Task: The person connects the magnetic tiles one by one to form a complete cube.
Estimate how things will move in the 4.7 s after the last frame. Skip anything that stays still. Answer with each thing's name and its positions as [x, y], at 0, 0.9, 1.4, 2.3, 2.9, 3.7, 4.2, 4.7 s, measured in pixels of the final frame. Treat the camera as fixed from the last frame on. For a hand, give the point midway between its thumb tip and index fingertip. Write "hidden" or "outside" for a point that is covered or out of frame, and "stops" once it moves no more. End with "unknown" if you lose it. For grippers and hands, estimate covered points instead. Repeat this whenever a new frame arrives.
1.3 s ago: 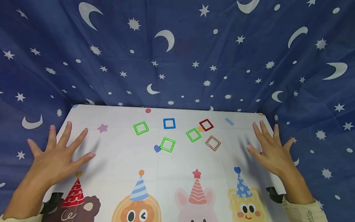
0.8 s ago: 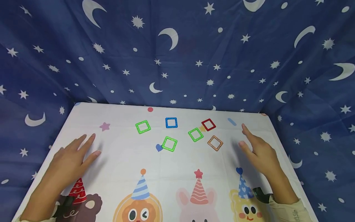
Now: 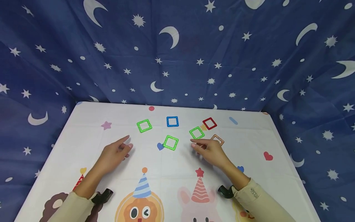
green square magnetic tile: [144, 126] [144, 126] [144, 125] [152, 137] [162, 147] [169, 153] [174, 156] [176, 157]
green square magnetic tile: [171, 142] [171, 142] [170, 143] [174, 148] [186, 152] [190, 149] stops
left hand: [130, 140] [139, 123] [139, 124] [148, 135] [159, 146] [165, 151] [171, 154] [173, 154]
right hand: [191, 144] [175, 135] [174, 137] [181, 148] [194, 154] [194, 150] stops

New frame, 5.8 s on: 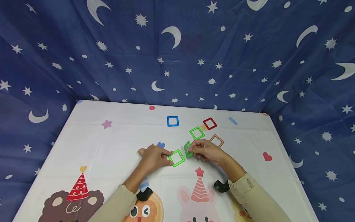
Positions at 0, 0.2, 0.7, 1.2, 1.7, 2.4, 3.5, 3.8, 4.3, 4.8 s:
green square magnetic tile: [189, 149] [188, 150] [185, 152] [183, 152] [181, 151] [180, 150] [174, 151] stops
left hand: [173, 158] [173, 158] [173, 158] [173, 159] [172, 160] [171, 159] [170, 148] [170, 151] [171, 155] [170, 156]
right hand: [189, 151] [189, 151] [185, 154] [183, 153] [183, 150] [184, 151] [178, 149] [177, 149] [182, 146] [196, 135]

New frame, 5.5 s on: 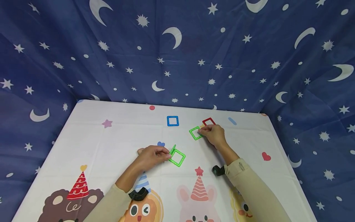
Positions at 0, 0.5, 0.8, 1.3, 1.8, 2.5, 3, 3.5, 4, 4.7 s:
green square magnetic tile: [196, 133] [195, 135] [193, 138] [190, 137] [191, 138] [186, 144] [182, 146] [182, 147] stops
right hand: [200, 131] [199, 134] [197, 137] [194, 136] [193, 139] [186, 145] [183, 147] [183, 149] [183, 150] [182, 151]

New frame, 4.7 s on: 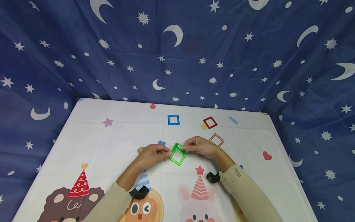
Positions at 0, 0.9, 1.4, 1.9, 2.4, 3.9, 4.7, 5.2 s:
green square magnetic tile: [173, 149] [171, 151] [170, 152] [168, 154] stops
left hand: [171, 154] [170, 155] [169, 154] [170, 147] stops
right hand: [183, 150] [182, 148] [181, 148] [179, 147] [179, 147] [219, 135] [219, 139] [215, 140]

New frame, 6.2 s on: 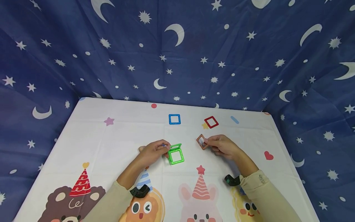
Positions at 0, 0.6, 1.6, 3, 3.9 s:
orange square magnetic tile: [202, 142] [193, 145] [185, 150] stops
right hand: [203, 144] [194, 148] [187, 152] [182, 153] [184, 154]

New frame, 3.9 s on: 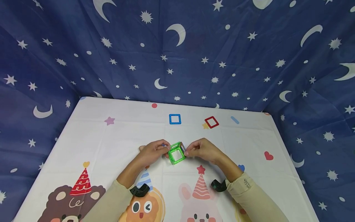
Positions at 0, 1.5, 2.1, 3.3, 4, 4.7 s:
orange square magnetic tile: [183, 149] [175, 142] stops
blue square magnetic tile: [175, 119] [175, 119] [175, 119] [176, 123] [177, 124] [186, 129]
right hand: [185, 154] [177, 140] [177, 122] [178, 119] [181, 124] [187, 129]

